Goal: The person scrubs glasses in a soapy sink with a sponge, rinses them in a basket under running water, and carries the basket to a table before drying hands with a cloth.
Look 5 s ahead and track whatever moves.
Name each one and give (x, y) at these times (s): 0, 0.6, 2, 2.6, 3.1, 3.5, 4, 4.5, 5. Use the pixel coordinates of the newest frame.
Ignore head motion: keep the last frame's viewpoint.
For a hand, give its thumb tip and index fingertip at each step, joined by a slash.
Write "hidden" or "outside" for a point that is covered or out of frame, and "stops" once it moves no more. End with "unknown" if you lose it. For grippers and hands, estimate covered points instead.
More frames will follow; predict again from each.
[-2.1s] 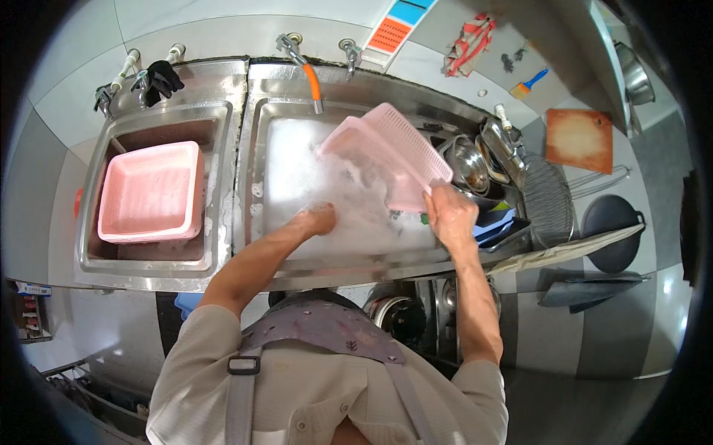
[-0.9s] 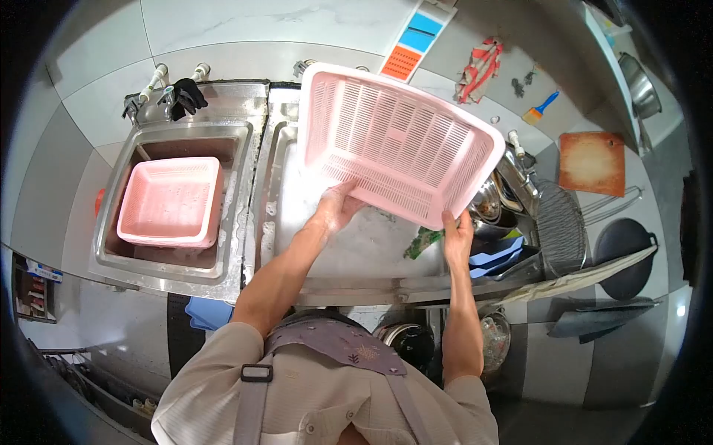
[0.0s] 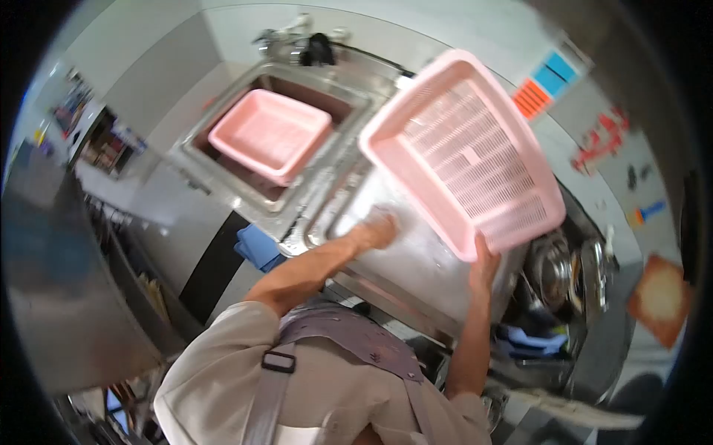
pink perforated plastic basket: (466, 156) (308, 143) (276, 129) stops
metal tap handle: (265, 37) (265, 37) (265, 37) (263, 34) (269, 30) (274, 31) (282, 33) stops
left hand: (390, 233)/(390, 226) (355, 237)/(356, 236) (385, 180)/(390, 169) (262, 35)/(257, 38) (286, 31)/(282, 33) (288, 57)/(286, 59) (353, 211)/(373, 204) (388, 272)/(406, 266) (447, 325)/(458, 321)
right hand: (479, 235)/(480, 226) (323, 168)/(319, 179) (424, 227)/(437, 216) (412, 228)/(416, 223) (410, 227)/(412, 225) (414, 239)/(417, 235) (411, 286)/(419, 282) (448, 353)/(458, 351) (439, 428)/(435, 425)

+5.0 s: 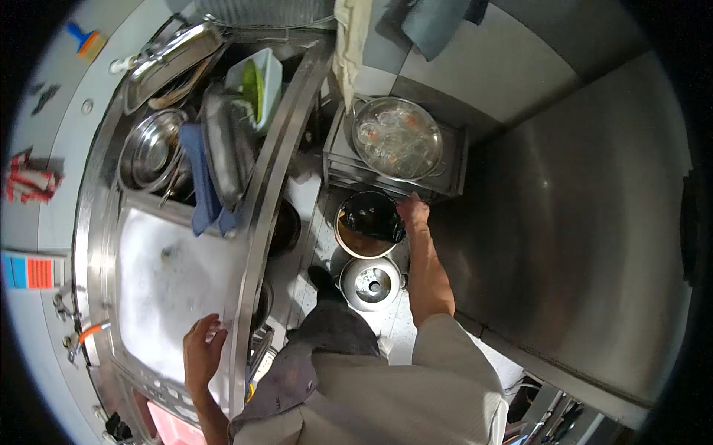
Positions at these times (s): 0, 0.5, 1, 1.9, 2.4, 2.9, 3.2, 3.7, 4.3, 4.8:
two-handled steel pot of glasses: (397, 138) (396, 139) (395, 139) (391, 219) (258, 374) (179, 348) (180, 336) (183, 316) (186, 303) hidden
left hand: (223, 333)/(217, 318) (232, 310)/(227, 299) (234, 304)/(229, 298) (251, 325)/(247, 312) (210, 404)/(175, 379) (163, 390)/(160, 382) (173, 376)/(175, 372) (174, 357)/(173, 371) (196, 357)/(187, 363) (213, 353)/(214, 351)
right hand: (409, 191)/(405, 198) (420, 172)/(415, 179) (413, 173)/(416, 170) (434, 266)/(434, 266) (353, 373)/(349, 365) (201, 335)/(209, 325) (189, 318)/(195, 315) (196, 282)/(205, 277) (216, 270)/(224, 261) (221, 271)/(226, 261)

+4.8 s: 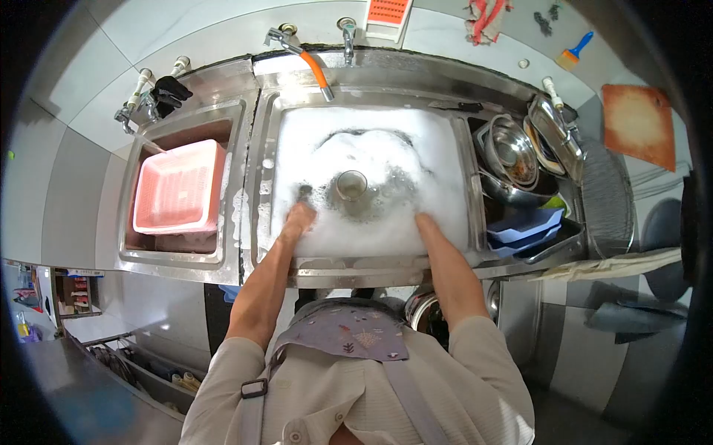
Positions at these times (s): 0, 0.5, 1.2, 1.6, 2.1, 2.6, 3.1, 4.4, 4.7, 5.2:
clear glass mug: hidden hidden hidden hidden (355, 203) (347, 201) (338, 186) (336, 197) (335, 197) (342, 203)
green scouring sponge: hidden hidden hidden hidden hidden hidden (337, 195) (366, 163) (353, 191) (357, 196)
left hand: (305, 213)/(304, 212) (333, 216)/(342, 183) (336, 212)/(332, 214) (351, 201)/(347, 206) (342, 182)/(359, 189) (338, 178)/(358, 189) (330, 183)/(334, 185) (320, 182)/(325, 175) (318, 186)/(322, 178) (335, 182)/(330, 182)
right hand: (415, 216)/(418, 216) (426, 201)/(428, 202) (423, 215)/(430, 215) (427, 223)/(433, 225) (372, 203)/(373, 192) (361, 171)/(353, 172) (336, 200)/(338, 184) (377, 140)/(362, 144) (347, 179)/(347, 171) (349, 213)/(352, 211)

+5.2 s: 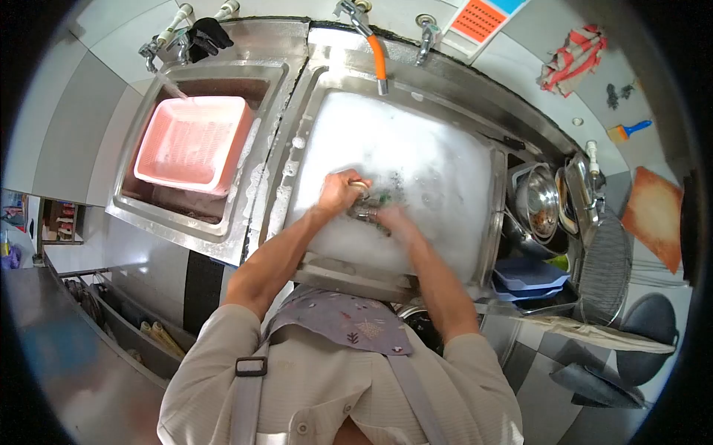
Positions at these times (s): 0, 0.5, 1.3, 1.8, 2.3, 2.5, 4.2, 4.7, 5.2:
clear glass mug: (369, 206) (364, 209) (354, 190) (355, 199) (355, 197) (358, 197) (365, 192) (375, 192) (374, 190)
green scouring sponge: (384, 201) (384, 194) (384, 180) (366, 209) (374, 208) (371, 199) (398, 181) (390, 181) (383, 170)
left hand: (367, 182)/(361, 181) (357, 186)/(357, 182) (351, 178)/(347, 182) (351, 184)/(342, 183) (354, 183)/(357, 179) (355, 181)/(357, 177) (341, 193)/(337, 193) (346, 197)/(343, 190) (359, 187)/(363, 189)
right hand: (369, 214)/(373, 213) (368, 206)/(372, 201) (394, 172)/(391, 164) (384, 213)/(379, 210) (372, 209)/(373, 205) (383, 224)/(370, 203) (382, 192)/(383, 188) (368, 199)/(377, 200) (374, 186)/(391, 174)

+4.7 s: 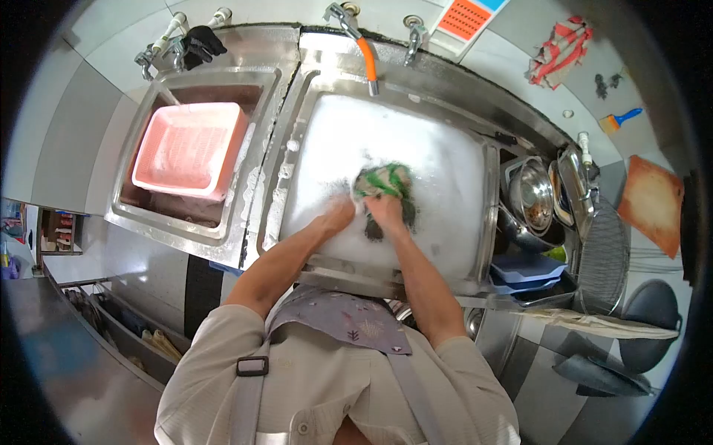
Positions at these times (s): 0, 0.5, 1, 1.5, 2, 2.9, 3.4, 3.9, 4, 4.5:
clear glass mug: (370, 192) (369, 189) (373, 188) (374, 191) (387, 179) (381, 172) (223, 156) (195, 167) (193, 167) (181, 163)
left hand: (342, 198)/(338, 191) (354, 187)/(358, 189) (360, 214)/(357, 209) (357, 218)/(357, 212) (364, 227)/(360, 222) (359, 184)/(362, 193) (187, 158)/(197, 160) (184, 154)/(176, 154) (192, 142)/(180, 139) (173, 86)/(171, 86)
right hand: (363, 199)/(372, 200) (368, 186)/(385, 173) (368, 203)/(396, 172) (377, 206)/(400, 176) (422, 190)/(401, 157) (371, 170)/(389, 134) (381, 184)/(386, 174) (379, 203)/(400, 178) (367, 198)/(392, 173) (379, 223)/(378, 204)

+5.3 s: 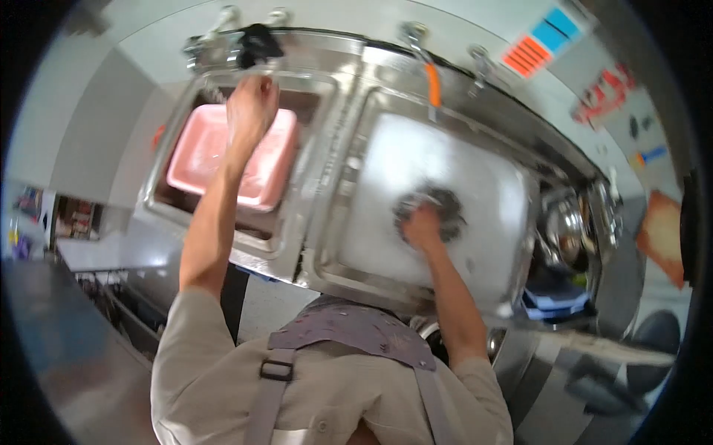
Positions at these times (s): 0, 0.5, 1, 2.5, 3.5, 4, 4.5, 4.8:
left hand: (274, 85)/(268, 82) (400, 225)/(390, 209) (386, 229)/(383, 218) (378, 148)/(378, 124) (394, 235)/(393, 233) (379, 225)/(376, 220) (397, 226)/(394, 223) (408, 230)/(403, 229)
right hand: (403, 228)/(415, 214) (453, 248)/(457, 223) (443, 242)/(451, 217) (423, 230)/(432, 225) (408, 204)/(412, 203) (418, 210)/(422, 212) (435, 226)/(436, 228) (428, 227)/(430, 228)

